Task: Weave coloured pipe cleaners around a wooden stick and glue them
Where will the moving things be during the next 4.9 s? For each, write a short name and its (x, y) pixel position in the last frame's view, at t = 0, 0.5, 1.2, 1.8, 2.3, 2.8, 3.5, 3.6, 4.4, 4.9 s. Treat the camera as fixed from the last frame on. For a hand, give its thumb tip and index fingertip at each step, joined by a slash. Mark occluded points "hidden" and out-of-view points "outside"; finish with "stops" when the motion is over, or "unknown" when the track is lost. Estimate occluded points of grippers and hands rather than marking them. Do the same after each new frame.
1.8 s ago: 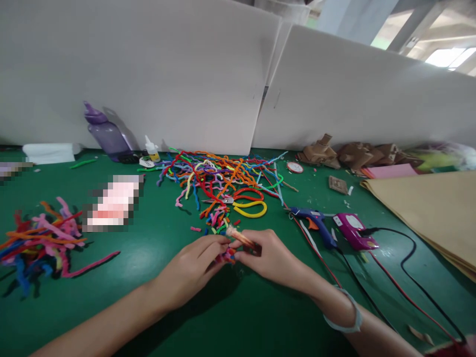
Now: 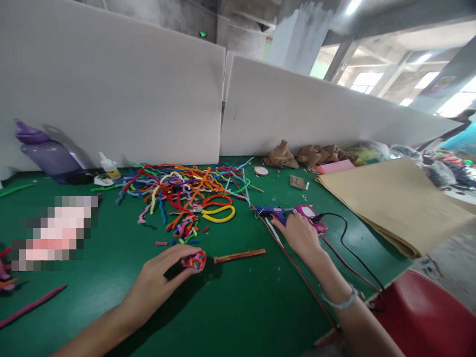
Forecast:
multicoloured woven pipe cleaner piece: (196, 262) (195, 256) (198, 252) (198, 252) (197, 252) (197, 252) (197, 251) (197, 251) (198, 256) (197, 259)
blue hot glue gun: (276, 214) (277, 209) (239, 230) (236, 232) (236, 231) (235, 229) (236, 227) (236, 227) (280, 208) (271, 215)
left hand: (194, 266)/(198, 251) (192, 258)/(198, 250) (190, 253)/(194, 249) (190, 253)/(195, 248) (190, 252)/(194, 249) (191, 252)/(194, 248) (191, 252)/(193, 247) (191, 251)/(193, 247) (187, 253)/(196, 252) (190, 256)/(196, 254)
right hand: (275, 220)/(289, 225) (277, 215)/(285, 213) (247, 246)/(251, 238) (244, 245)/(248, 233) (245, 245)/(248, 233) (245, 242)/(248, 232) (246, 239)/(249, 228) (246, 239)/(249, 228) (277, 210)/(286, 213) (245, 260)/(243, 255)

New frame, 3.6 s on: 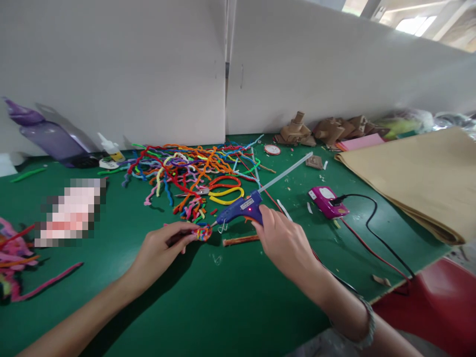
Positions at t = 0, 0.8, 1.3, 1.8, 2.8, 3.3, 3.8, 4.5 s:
multicoloured woven pipe cleaner piece: (203, 233) (204, 239) (204, 242) (205, 244) (205, 244) (207, 243) (206, 243) (203, 242)
wooden stick: (248, 239) (248, 239) (248, 239) (233, 241) (222, 239) (236, 223) (220, 232) (226, 235)
blue hot glue gun: (245, 209) (295, 188) (288, 196) stops
left hand: (197, 234)/(200, 229) (193, 236)/(203, 234) (196, 239)/(203, 236) (197, 243)/(209, 239) (199, 244)/(210, 239) (199, 242)/(212, 238) (200, 242)/(210, 238) (201, 243)/(208, 238)
right hand: (255, 222)/(259, 210) (290, 190)/(300, 194) (255, 243)/(252, 238) (241, 246)/(240, 247) (231, 242)/(231, 248) (239, 224)/(242, 228) (225, 232)/(227, 236) (229, 238)/(231, 240)

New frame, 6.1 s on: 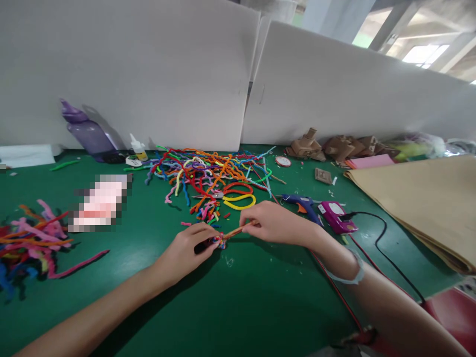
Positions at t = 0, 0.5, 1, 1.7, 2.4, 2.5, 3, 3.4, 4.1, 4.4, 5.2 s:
wooden stick: (242, 228) (238, 229) (231, 231) (233, 230) (232, 229) (232, 229) (227, 237) (228, 239) (233, 238) (238, 234) (232, 240)
right hand: (246, 228)/(244, 232) (243, 226)/(243, 229) (236, 226)/(236, 227) (241, 224)/(240, 229) (241, 224)/(241, 228) (240, 226)/(241, 230) (232, 239)/(237, 240) (233, 242)/(238, 243) (241, 240)/(245, 242) (245, 231)/(251, 234) (236, 242)/(241, 244)

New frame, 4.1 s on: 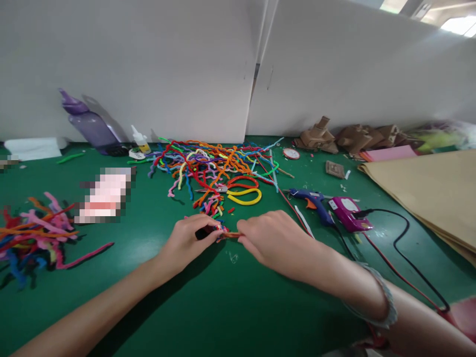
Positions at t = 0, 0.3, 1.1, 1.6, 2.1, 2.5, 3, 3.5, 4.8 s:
wooden stick: (237, 235) (243, 230) (236, 236) (248, 246) (255, 232) (245, 229) (248, 234) (233, 242) (243, 224)
right hand: (246, 237)/(250, 239) (250, 228)/(256, 231) (240, 238)/(246, 241) (251, 246)/(251, 252) (265, 234)/(250, 233) (252, 232)/(240, 230) (254, 233)/(241, 235) (240, 245)/(237, 247) (248, 224)/(243, 228)

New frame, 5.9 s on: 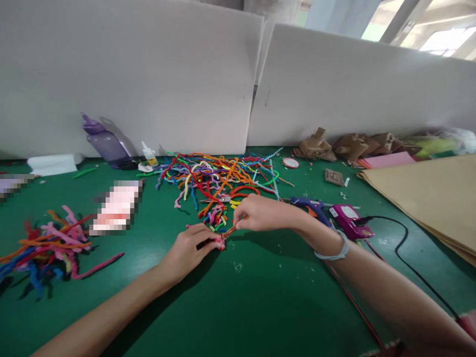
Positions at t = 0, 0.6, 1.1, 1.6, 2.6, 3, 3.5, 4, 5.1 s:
wooden stick: (233, 229) (250, 215) (247, 238) (247, 240) (250, 242) (248, 244) (252, 231) (257, 235) (244, 242)
left hand: (219, 242)/(223, 242) (216, 241)/(230, 233) (227, 248)/(228, 239) (228, 247)/(229, 241) (218, 242)/(219, 244) (223, 244)/(223, 239) (221, 240)/(223, 231) (221, 244)/(223, 242) (221, 242)/(227, 238)
right hand: (240, 222)/(236, 229) (257, 213)/(253, 217) (252, 237)/(247, 240) (253, 238)/(248, 243) (256, 241)/(249, 244) (254, 243)/(246, 246) (256, 231)/(248, 230) (261, 236)/(256, 236) (246, 244)/(242, 250)

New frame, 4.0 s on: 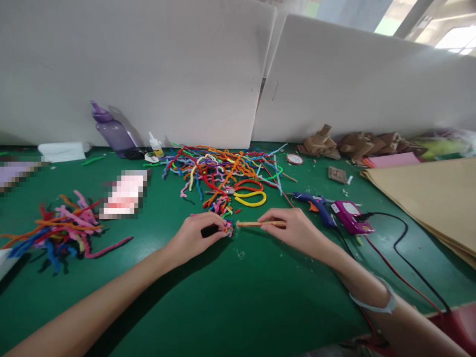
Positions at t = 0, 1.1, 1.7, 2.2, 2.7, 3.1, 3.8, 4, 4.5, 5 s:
multicoloured woven pipe cleaner piece: (227, 229) (228, 230) (225, 231) (230, 229) (231, 233) (229, 232) (232, 239) (232, 240) (230, 240) (232, 235)
wooden stick: (261, 224) (249, 230) (270, 213) (258, 217) stops
left hand: (225, 232)/(228, 230) (225, 230)/(231, 227) (223, 231)/(226, 230) (225, 230)/(226, 226) (225, 230)/(226, 228) (228, 228)/(226, 231) (232, 242)/(233, 237) (232, 241)/(232, 239) (231, 238)/(230, 239) (229, 240)/(233, 233)
right hand: (265, 225)/(259, 226) (250, 232)/(246, 238) (278, 215)/(269, 214) (235, 238)/(229, 219) (238, 229)/(230, 231) (235, 231)/(230, 224) (233, 244)/(228, 236) (234, 244)/(228, 238) (233, 243)/(228, 239) (236, 235)/(234, 228)

